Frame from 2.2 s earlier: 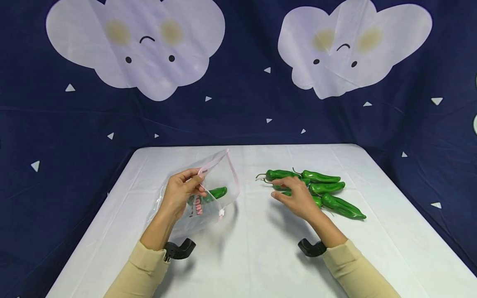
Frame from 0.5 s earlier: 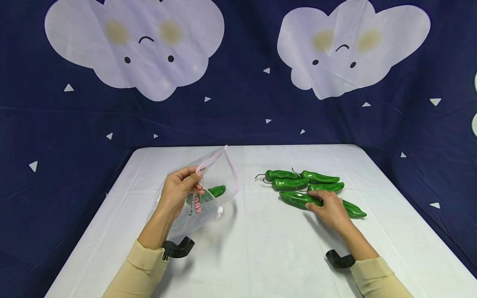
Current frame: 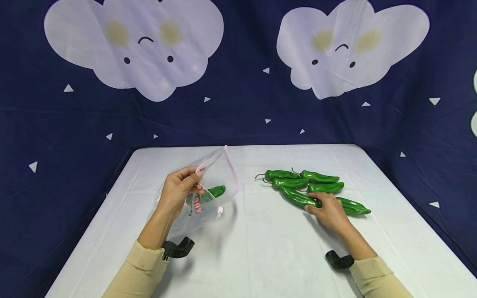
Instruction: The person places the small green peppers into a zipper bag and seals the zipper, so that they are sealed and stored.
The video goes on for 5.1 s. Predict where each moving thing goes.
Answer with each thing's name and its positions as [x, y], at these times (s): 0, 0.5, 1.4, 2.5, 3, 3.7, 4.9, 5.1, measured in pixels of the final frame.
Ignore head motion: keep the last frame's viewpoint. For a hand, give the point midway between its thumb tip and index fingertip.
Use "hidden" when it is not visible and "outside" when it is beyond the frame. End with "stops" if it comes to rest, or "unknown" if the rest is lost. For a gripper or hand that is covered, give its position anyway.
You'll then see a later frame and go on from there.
small green pepper: [301, 199] [299, 201] [298, 197] [286, 187] [278, 183] [265, 182] [240, 183] [237, 183]
right hand: [309, 200] [310, 203] [310, 200] [296, 189] [290, 185] [278, 183] [252, 182] [249, 183]

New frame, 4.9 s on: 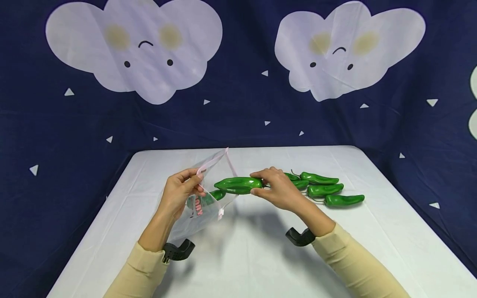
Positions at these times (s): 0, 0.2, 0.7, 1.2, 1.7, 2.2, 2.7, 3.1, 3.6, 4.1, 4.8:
small green pepper: [239, 185] [236, 185] [230, 185] [225, 186] [221, 188] [216, 189] [213, 190] [212, 191] [210, 199] [207, 199] [204, 201]
right hand: [251, 184] [248, 185] [242, 184] [236, 184] [231, 185] [225, 186] [221, 187] [218, 188] [220, 187] [231, 183] [255, 186]

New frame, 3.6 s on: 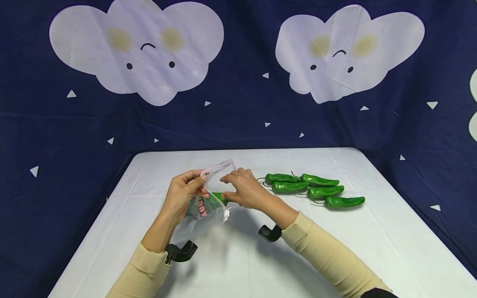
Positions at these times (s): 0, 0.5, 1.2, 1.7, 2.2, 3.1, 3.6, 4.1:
small green pepper: [211, 201] [208, 202] [206, 203] [203, 203] [198, 204] hidden hidden hidden
right hand: [222, 189] [232, 185] [256, 188] [282, 190] [307, 193] [339, 197] [348, 198] [352, 200]

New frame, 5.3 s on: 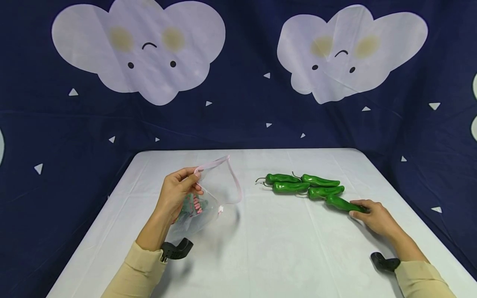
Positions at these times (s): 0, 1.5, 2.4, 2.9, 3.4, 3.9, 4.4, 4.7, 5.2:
small green pepper: [346, 205] [346, 201] [323, 194] [309, 190] [288, 187] [270, 186] [256, 185] [248, 185] [239, 186]
right hand: [351, 208] [357, 203] [337, 193] [323, 188] [303, 186] [285, 185] [270, 184] [262, 183] [250, 182]

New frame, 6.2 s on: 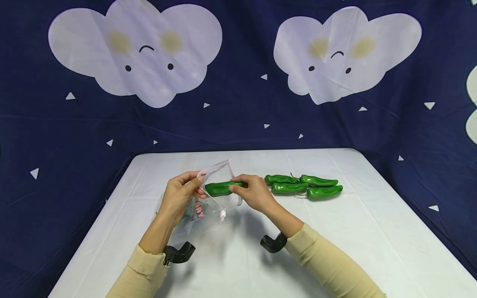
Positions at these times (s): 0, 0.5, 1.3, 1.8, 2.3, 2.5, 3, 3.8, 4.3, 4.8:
small green pepper: [224, 188] [219, 189] [213, 196] [209, 200] stops
right hand: [230, 185] [222, 186] [217, 189] [226, 189] [240, 186] [245, 185] [264, 182] [295, 183] [312, 183] [323, 184]

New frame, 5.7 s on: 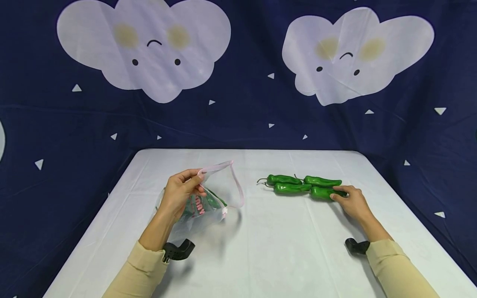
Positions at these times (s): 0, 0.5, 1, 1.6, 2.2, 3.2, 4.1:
small green pepper: [328, 193] [330, 192] [330, 194] [331, 195] [329, 194] [312, 188] [293, 186]
right hand: [334, 191] [336, 193] [336, 196] [339, 196] [340, 194] [324, 187] [305, 185]

